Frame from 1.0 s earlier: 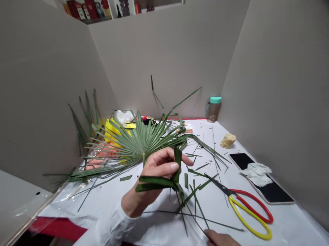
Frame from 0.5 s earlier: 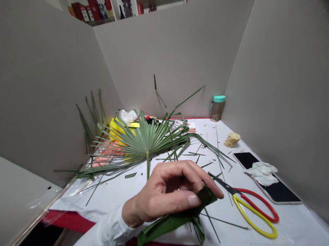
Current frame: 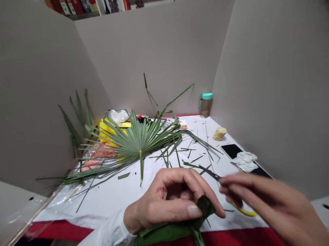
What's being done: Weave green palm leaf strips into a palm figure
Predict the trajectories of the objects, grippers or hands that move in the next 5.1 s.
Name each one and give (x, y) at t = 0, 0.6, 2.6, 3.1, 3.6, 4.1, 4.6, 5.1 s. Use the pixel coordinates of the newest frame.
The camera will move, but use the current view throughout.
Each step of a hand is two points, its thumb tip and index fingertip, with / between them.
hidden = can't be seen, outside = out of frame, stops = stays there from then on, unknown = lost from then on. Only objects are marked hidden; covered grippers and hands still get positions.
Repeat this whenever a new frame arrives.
woven green palm leaf figure: (193, 226) (200, 220) (160, 145) (162, 143) (162, 144) (165, 151) (171, 154) (172, 153)
long thin palm leaf strip: hidden hidden (220, 96) (221, 100) (223, 106) (225, 113) (226, 129) (228, 146)
left hand: (212, 220)/(196, 216) (217, 213)/(204, 212) (163, 126)/(160, 130) (166, 125)/(163, 128) (168, 127)/(165, 126) (171, 133)/(171, 131) (181, 141)/(177, 135) (185, 143)/(184, 134)

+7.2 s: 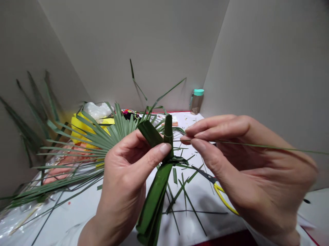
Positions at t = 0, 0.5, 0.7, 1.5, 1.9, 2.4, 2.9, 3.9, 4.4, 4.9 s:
woven green palm leaf figure: (168, 161) (165, 154) (165, 156) (166, 156) (170, 160) (168, 157) (171, 158) (174, 161) stops
long thin palm leaf strip: (260, 146) (259, 157) (254, 179) (254, 199) hidden (259, 205) hidden (285, 163) (277, 170) (274, 173)
left hand: (176, 140)/(172, 132) (173, 136)/(170, 130) (176, 139)/(169, 132) (170, 140)/(164, 132) (174, 141)/(171, 130) (172, 139)/(165, 132) (173, 141)/(166, 137) (177, 142)/(174, 133) (171, 137)/(173, 130) (171, 139)/(174, 127)
right hand: (193, 140)/(196, 142) (189, 139)/(192, 144) (191, 146)/(186, 150) (181, 151)/(172, 153) (189, 146)/(183, 152) (181, 152)/(173, 153) (182, 156)/(179, 156) (191, 146)/(194, 151) (195, 150)/(196, 153) (190, 151)/(191, 154)

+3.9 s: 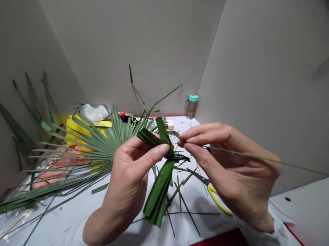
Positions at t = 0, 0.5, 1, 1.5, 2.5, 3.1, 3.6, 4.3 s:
long thin palm leaf strip: (254, 157) (249, 163) (247, 165) (244, 124) (240, 118) (242, 116) (238, 116) (241, 142)
left hand: (174, 143)/(171, 135) (168, 139)/(170, 132) (169, 140)/(171, 130) (169, 140)/(172, 128) (167, 140)/(167, 137) (167, 139)/(169, 126) (169, 138)/(168, 129) (165, 138)/(166, 132)
right hand: (186, 147)/(188, 150) (189, 150)/(190, 151) (185, 151)/(185, 152) (180, 138)/(187, 143) (179, 132)/(185, 138) (177, 132)/(182, 136) (173, 135)/(178, 137) (185, 137)/(186, 138)

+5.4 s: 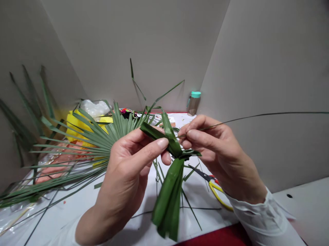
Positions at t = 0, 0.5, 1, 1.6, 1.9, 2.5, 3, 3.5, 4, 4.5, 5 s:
woven green palm leaf figure: (178, 158) (179, 160) (180, 164) (180, 164) (178, 164) (176, 164) (180, 159) (177, 160) (178, 159) (174, 159) (173, 159)
long thin palm leaf strip: (252, 117) (252, 112) (252, 108) (253, 111) (255, 112) (264, 120) (264, 137) (267, 145) (266, 150) (265, 186) (254, 203)
right hand: (183, 130)/(188, 134) (182, 129)/(187, 133) (183, 132)/(186, 134) (182, 132)/(187, 135) (181, 133)/(187, 135) (184, 136)/(189, 139) (194, 136)/(197, 136) (197, 141)/(198, 142) (197, 141)/(198, 139) (193, 156)/(190, 150) (186, 163)/(182, 154)

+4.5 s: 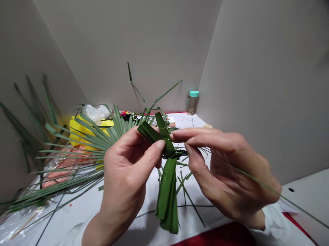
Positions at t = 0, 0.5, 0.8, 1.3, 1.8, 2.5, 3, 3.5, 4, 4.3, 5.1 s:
long thin palm leaf strip: (251, 177) (244, 194) (246, 195) (232, 195) (248, 194) (247, 194) (248, 199) (253, 174) (251, 146) (248, 147) (255, 157)
left hand: (169, 140)/(166, 129) (166, 137)/(165, 128) (168, 138)/(167, 129) (168, 137)/(165, 129) (168, 138)/(166, 128) (165, 139)/(164, 131) (166, 141)/(163, 131) (172, 139)/(170, 131) (169, 136)/(169, 129) (168, 136)/(164, 137) (173, 138)/(173, 130)
right hand: (189, 154)/(183, 147) (184, 161)/(177, 152) (185, 162)/(178, 155) (186, 155)/(173, 153) (183, 162)/(178, 152) (183, 156)/(176, 155) (180, 154)/(177, 155) (184, 145)/(182, 145) (181, 139)/(183, 141) (184, 139)/(185, 139) (186, 143)/(186, 143)

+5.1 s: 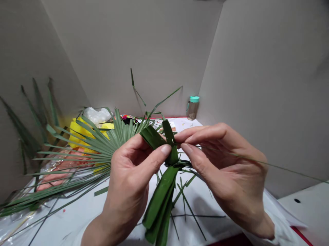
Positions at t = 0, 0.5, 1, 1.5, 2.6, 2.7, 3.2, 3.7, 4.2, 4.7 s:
long thin palm leaf strip: (254, 161) (257, 157) (249, 136) (249, 123) (239, 141) (238, 141) (238, 147) (242, 151) (241, 155) (242, 160)
left hand: (172, 140)/(172, 132) (171, 142)/(173, 133) (172, 143)/(172, 144) (175, 146)/(175, 143) (172, 139)/(173, 132) (170, 138)/(170, 136) (169, 138)/(169, 128) (169, 140)/(170, 128) (170, 136)/(170, 123) (170, 137)/(167, 133)
right hand: (185, 146)/(185, 146) (184, 147)/(187, 150) (182, 143)/(191, 148) (183, 141)/(192, 145) (181, 142)/(187, 146) (182, 141)/(189, 145) (181, 143)/(187, 146) (183, 143)/(190, 145) (182, 145)/(187, 146) (182, 149)/(186, 147)

